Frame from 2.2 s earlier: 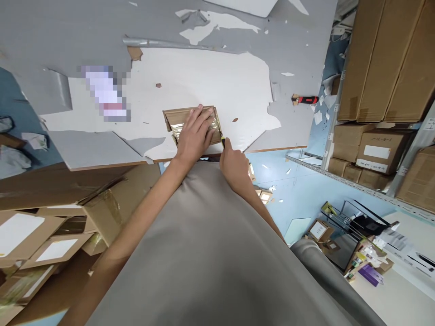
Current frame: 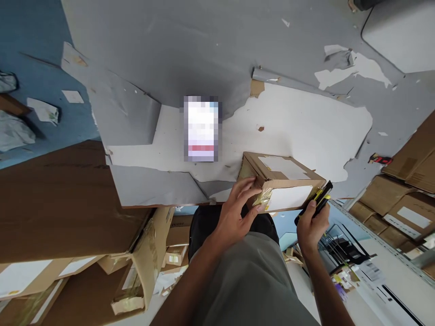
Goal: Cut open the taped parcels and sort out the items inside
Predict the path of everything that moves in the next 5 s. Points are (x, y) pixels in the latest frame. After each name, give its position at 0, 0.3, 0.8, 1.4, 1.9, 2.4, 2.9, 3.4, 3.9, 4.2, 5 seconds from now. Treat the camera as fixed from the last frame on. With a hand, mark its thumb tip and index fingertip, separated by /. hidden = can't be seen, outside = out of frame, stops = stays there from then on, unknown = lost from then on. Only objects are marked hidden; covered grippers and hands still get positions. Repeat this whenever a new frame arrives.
small taped cardboard box: (282, 182) (283, 181) (286, 188) (287, 186) (284, 183) (274, 178) (258, 170) (306, 187) (327, 202) (324, 199) (321, 196)
yellow and black utility knife: (315, 202) (315, 200) (324, 200) (283, 195) (327, 194) (312, 183) (297, 179) (348, 200) (355, 210) (315, 219) (310, 221)
left hand: (259, 204)/(264, 190) (258, 202)/(261, 191) (265, 198)/(257, 178) (265, 194)/(260, 176) (268, 191)/(257, 171) (265, 183)/(250, 168) (243, 175)/(227, 163) (278, 181)/(271, 170) (314, 194)/(308, 182) (322, 194)/(306, 181) (306, 189)/(305, 180)
right hand: (314, 199)/(311, 200) (314, 199)/(310, 197) (321, 206)/(313, 186) (291, 206)/(276, 188) (333, 203)/(319, 190) (320, 189)/(307, 181) (302, 176)/(292, 170) (358, 210)/(338, 189) (357, 220)/(347, 195) (317, 230)/(313, 205) (315, 230)/(305, 213)

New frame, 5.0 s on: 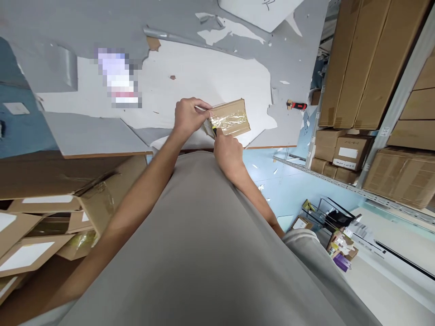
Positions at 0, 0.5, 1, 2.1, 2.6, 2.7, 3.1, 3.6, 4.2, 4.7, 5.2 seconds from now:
yellow and black utility knife: (217, 133) (217, 135) hidden (252, 127) (252, 128) (254, 127) (259, 130) (254, 126) (252, 145) (255, 135) (256, 134)
left hand: (212, 114)/(208, 107) (209, 114)/(209, 111) (208, 111)/(206, 108) (217, 129)/(203, 112) (209, 122)/(207, 102) (217, 122)/(214, 100) (245, 127)/(244, 118) (244, 128)/(246, 118) (242, 128)/(245, 116) (239, 126)/(241, 115) (237, 127)/(239, 116)
right hand: (218, 135)/(216, 132) (224, 143)/(219, 142) unknown

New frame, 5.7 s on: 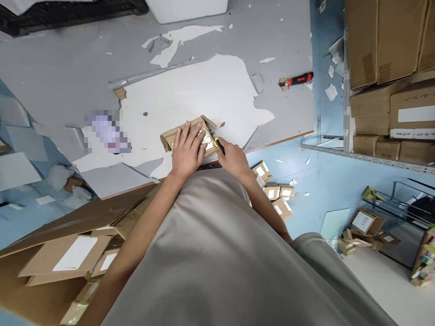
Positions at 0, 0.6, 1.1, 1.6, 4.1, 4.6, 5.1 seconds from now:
small taped cardboard box: (188, 138) (188, 139) (190, 138) (195, 142) (203, 149) (201, 152) (199, 145)
yellow and black utility knife: (217, 143) (241, 125) (241, 129) (241, 129) (226, 159) (246, 160) (233, 128)
left hand: (206, 145)/(208, 130) (210, 157)/(197, 130) (216, 154)/(202, 128) (221, 162)/(211, 140) (228, 150)/(227, 147) (224, 134)/(221, 133) (175, 162)/(171, 143)
right hand: (220, 150)/(216, 141) (239, 134)/(240, 126) (213, 151)/(204, 140) (218, 160)/(212, 151) (232, 166)/(227, 163) (245, 162)/(242, 159) (232, 131)/(244, 115)

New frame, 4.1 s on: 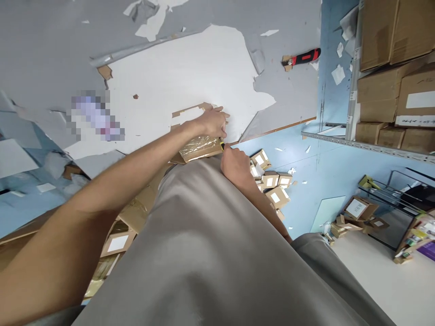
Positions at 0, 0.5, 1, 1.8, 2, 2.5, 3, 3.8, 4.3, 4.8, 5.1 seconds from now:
small taped cardboard box: (199, 136) (197, 138) (197, 131) (211, 107) (211, 106) (176, 119) (181, 127) (179, 117) (180, 126) (184, 122) (149, 131)
yellow and black utility knife: (223, 146) (243, 147) (230, 113) (213, 135) (213, 135) (213, 135) (213, 135) (213, 135) (213, 135) (213, 135) hidden
white translucent wrapping sleeve: hidden hidden hidden hidden hidden hidden (166, 131) (166, 131) (159, 136) (142, 140) (124, 144)
left hand: (226, 137)/(224, 134) (220, 119)/(218, 118) (170, 149)/(165, 129) (171, 114)/(172, 116) (175, 106)/(180, 109) (156, 134)/(150, 130) (167, 141)/(148, 129) (152, 139)/(136, 125) (154, 145)/(151, 122) (159, 146)/(144, 110) (141, 137)/(124, 109)
right hand: (229, 154)/(224, 151) (243, 150)/(240, 146) (230, 116)/(243, 99) (221, 109)/(235, 80) (229, 109)/(241, 83) (205, 106)/(204, 100) (190, 105)/(188, 103) (199, 94)/(197, 93) (172, 129)/(172, 134) unknown

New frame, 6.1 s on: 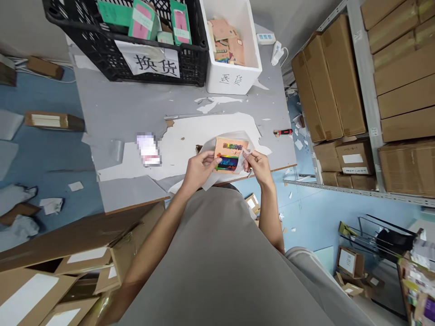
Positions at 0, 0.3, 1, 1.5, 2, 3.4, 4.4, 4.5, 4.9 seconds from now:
white translucent wrapping sleeve: (226, 160) (225, 148) (217, 158) (221, 147) stops
flat orange pack with colorful print: (230, 155) (193, 148) (180, 139) (207, 137) (224, 133) (221, 139) (219, 153) (220, 153) (215, 152)
left hand: (224, 159)/(219, 156) (198, 154)/(189, 152) (200, 145)/(187, 145) (228, 143)/(214, 144) (213, 140)/(213, 153) (242, 154)/(235, 143) (220, 146)/(212, 149) (220, 146)/(207, 149) (213, 144)/(206, 143)
right hand: (244, 150)/(245, 161) (242, 154)/(238, 156) (231, 150)/(227, 157) (247, 150)/(240, 146) (253, 138)/(244, 133) (236, 142)/(228, 142) (242, 141)/(233, 138) (241, 142)/(232, 138) (239, 144)/(229, 143)

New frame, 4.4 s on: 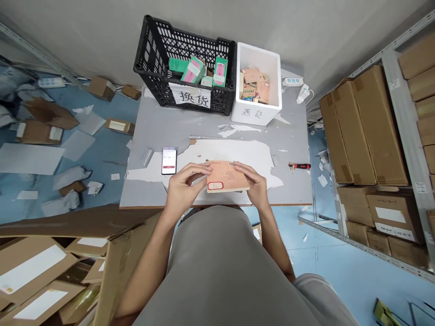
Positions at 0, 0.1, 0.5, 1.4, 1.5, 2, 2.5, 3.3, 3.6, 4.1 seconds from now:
flat orange pack with colorful print: (227, 176) (228, 176) (224, 174) (225, 179) (226, 180) (256, 92) stops
left hand: (213, 176)/(208, 176) (214, 176)/(205, 175) (210, 172)/(209, 168) (223, 176)/(216, 171) (225, 179)/(220, 174) (254, 99)/(249, 80) (205, 187)/(195, 175) (218, 184)/(220, 185) (220, 184)/(223, 177) (193, 167)/(196, 166)
right hand: (239, 174)/(232, 169) (238, 174)/(232, 169) (236, 176)/(230, 172) (236, 186)/(237, 168) (237, 186)/(238, 171) (270, 117)/(273, 106) (232, 177)/(236, 160) (223, 191)/(217, 182) (223, 182)/(223, 184) (249, 181)/(248, 184)

